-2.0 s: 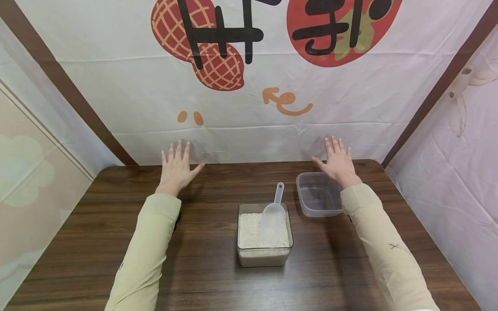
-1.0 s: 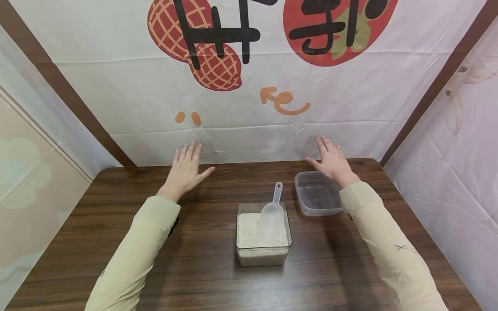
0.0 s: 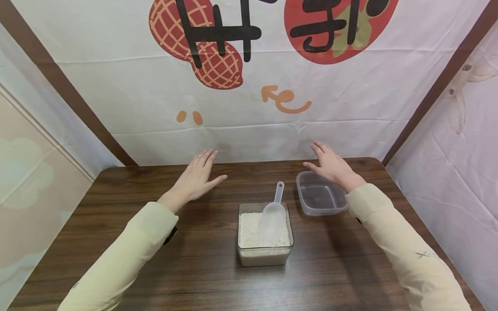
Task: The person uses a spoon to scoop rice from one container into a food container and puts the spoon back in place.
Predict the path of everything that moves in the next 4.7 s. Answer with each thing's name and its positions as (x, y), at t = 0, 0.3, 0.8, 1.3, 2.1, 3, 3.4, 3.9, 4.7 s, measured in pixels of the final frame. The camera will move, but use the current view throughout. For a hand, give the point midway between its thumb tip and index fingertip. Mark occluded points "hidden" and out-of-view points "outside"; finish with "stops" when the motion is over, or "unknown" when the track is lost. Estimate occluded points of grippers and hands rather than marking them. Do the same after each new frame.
left hand: (211, 164) (213, 167) (217, 172) (223, 179) (227, 187) (232, 200) (234, 206) (237, 213) (240, 221)
right hand: (298, 154) (296, 155) (293, 157) (292, 155) (282, 165) (272, 176) (268, 181) (263, 188) (263, 194)

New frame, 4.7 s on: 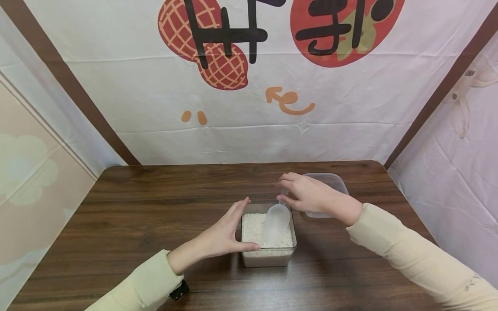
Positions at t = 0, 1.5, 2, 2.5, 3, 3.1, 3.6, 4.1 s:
translucent plastic scoop: (277, 219) (281, 226) (285, 217) (287, 208) (285, 206) (285, 207) (281, 211) (277, 216)
right hand: (266, 194) (285, 212) (295, 201) (294, 193) (294, 191) (292, 192) (286, 199) (286, 203)

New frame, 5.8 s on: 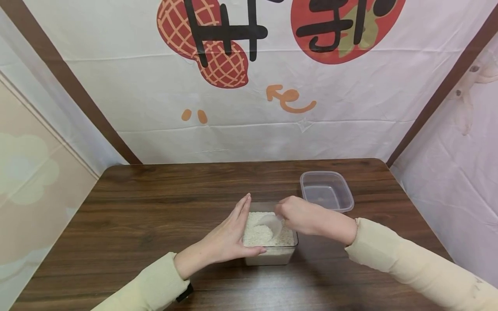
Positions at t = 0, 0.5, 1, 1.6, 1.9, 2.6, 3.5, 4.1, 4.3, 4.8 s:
translucent plastic scoop: (271, 225) (273, 225) (273, 225) (273, 225) (274, 224) (277, 220) (287, 207) (297, 196) (303, 192) (313, 186)
right hand: (276, 218) (277, 215) (279, 215) (280, 214) (283, 214) (289, 212) (299, 202) (311, 194) (317, 191) (326, 186)

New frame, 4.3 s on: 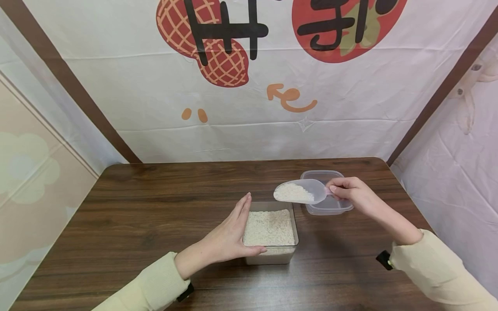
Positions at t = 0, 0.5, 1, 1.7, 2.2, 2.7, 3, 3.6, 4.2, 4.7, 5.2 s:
translucent plastic scoop: (303, 192) (314, 185) (321, 182) (328, 181) (332, 181) (333, 184) (332, 186) (333, 187) (336, 185) (341, 180) (344, 177)
right hand: (317, 191) (327, 186) (334, 183) (341, 183) (345, 184) (344, 186) (342, 188) (342, 187) (346, 186) (351, 181) (354, 177)

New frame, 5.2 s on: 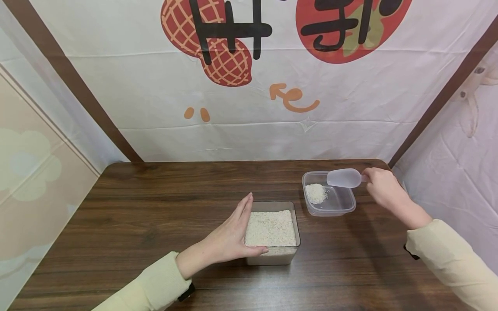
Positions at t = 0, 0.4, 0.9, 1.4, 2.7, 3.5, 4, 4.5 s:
translucent plastic scoop: (346, 178) (346, 181) (346, 185) (347, 180) (337, 177) (331, 180) (326, 182) (321, 184)
right hand: (356, 178) (355, 180) (355, 185) (357, 182) (347, 176) (344, 179) (338, 181) (336, 182)

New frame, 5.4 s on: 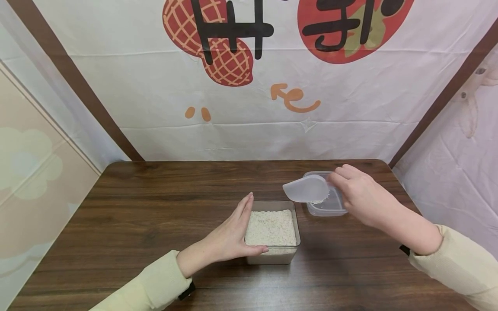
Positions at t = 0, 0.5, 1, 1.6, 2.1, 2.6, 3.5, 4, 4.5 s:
translucent plastic scoop: (309, 189) (304, 196) (300, 200) (295, 204) (291, 206) (286, 211) (283, 219) (281, 223) (281, 226)
right hand: (328, 187) (320, 191) (317, 197) (309, 202) (300, 202) (292, 206) (290, 212) (292, 213) (289, 217)

